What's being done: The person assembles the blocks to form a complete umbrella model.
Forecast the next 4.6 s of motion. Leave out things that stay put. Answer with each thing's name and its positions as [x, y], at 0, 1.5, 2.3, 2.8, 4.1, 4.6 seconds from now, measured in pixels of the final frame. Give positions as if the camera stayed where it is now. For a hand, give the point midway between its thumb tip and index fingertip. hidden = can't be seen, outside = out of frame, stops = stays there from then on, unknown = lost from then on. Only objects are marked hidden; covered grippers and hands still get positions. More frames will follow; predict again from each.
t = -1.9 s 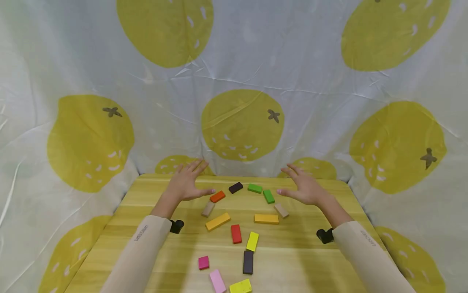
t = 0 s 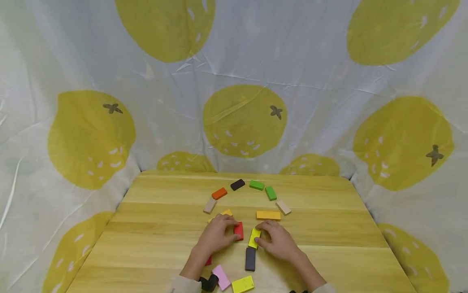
yellow block: [254, 238] [254, 239] [250, 243] [246, 245] stops
right hand: [251, 235] [251, 240] [247, 244] [242, 244] [239, 242] [243, 241]

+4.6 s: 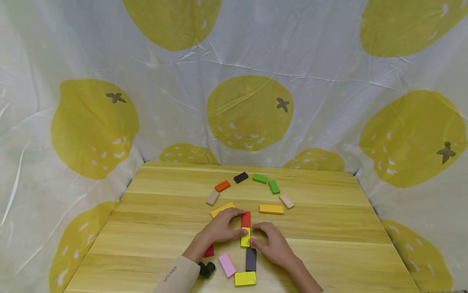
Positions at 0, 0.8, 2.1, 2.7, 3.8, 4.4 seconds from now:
left hand: [241, 223] [241, 225] [241, 224] [242, 226] [242, 239] [242, 239]
right hand: [246, 234] [249, 256] [242, 254] [245, 251] [262, 228] [264, 212]

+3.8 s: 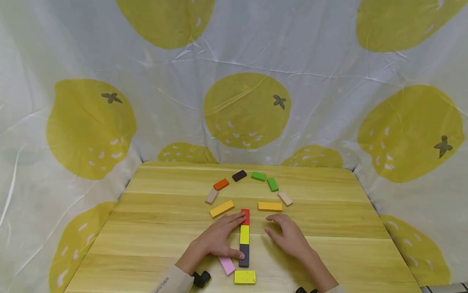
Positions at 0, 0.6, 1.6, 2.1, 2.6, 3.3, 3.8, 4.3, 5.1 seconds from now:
long yellow-orange block: [270, 206] [269, 207] [263, 206] [256, 204] stops
right hand: [261, 226] [263, 210] [258, 206] [250, 205] [248, 206] [249, 206] [243, 223] stops

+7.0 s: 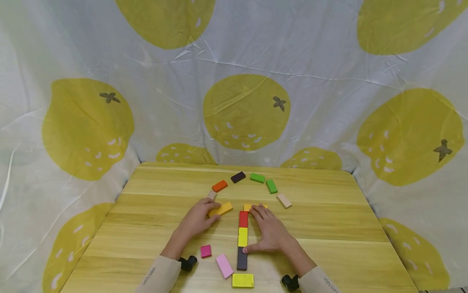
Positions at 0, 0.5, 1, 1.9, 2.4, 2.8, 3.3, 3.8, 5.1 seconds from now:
long yellow-orange block: [221, 210] [223, 210] [229, 208] [233, 207] stops
left hand: [215, 212] [218, 211] [223, 208] [227, 209] [227, 208] [228, 209] [233, 216] [240, 227] [241, 230]

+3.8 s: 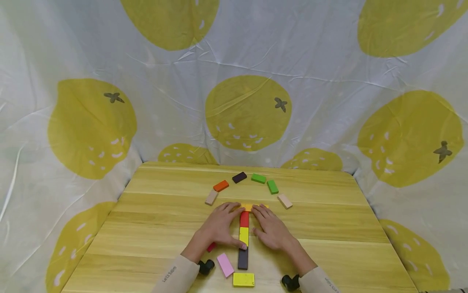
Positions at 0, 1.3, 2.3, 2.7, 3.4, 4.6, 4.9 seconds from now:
natural wood block: [285, 201] [285, 201] [284, 201] [283, 202] [276, 204] stops
right hand: [248, 219] [250, 219] [279, 201] [277, 203] [270, 205] stops

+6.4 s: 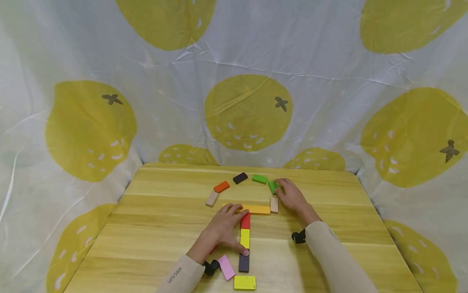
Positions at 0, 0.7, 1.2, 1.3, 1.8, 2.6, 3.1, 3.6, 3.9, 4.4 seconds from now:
green block: [273, 187] [271, 188] [269, 189] [268, 190] [268, 190] [267, 191] [267, 191] [264, 189] hidden hidden
right hand: [271, 186] [267, 188] [266, 190] [265, 190] [265, 191] [265, 191] [265, 187] [259, 184] [256, 184] [252, 186]

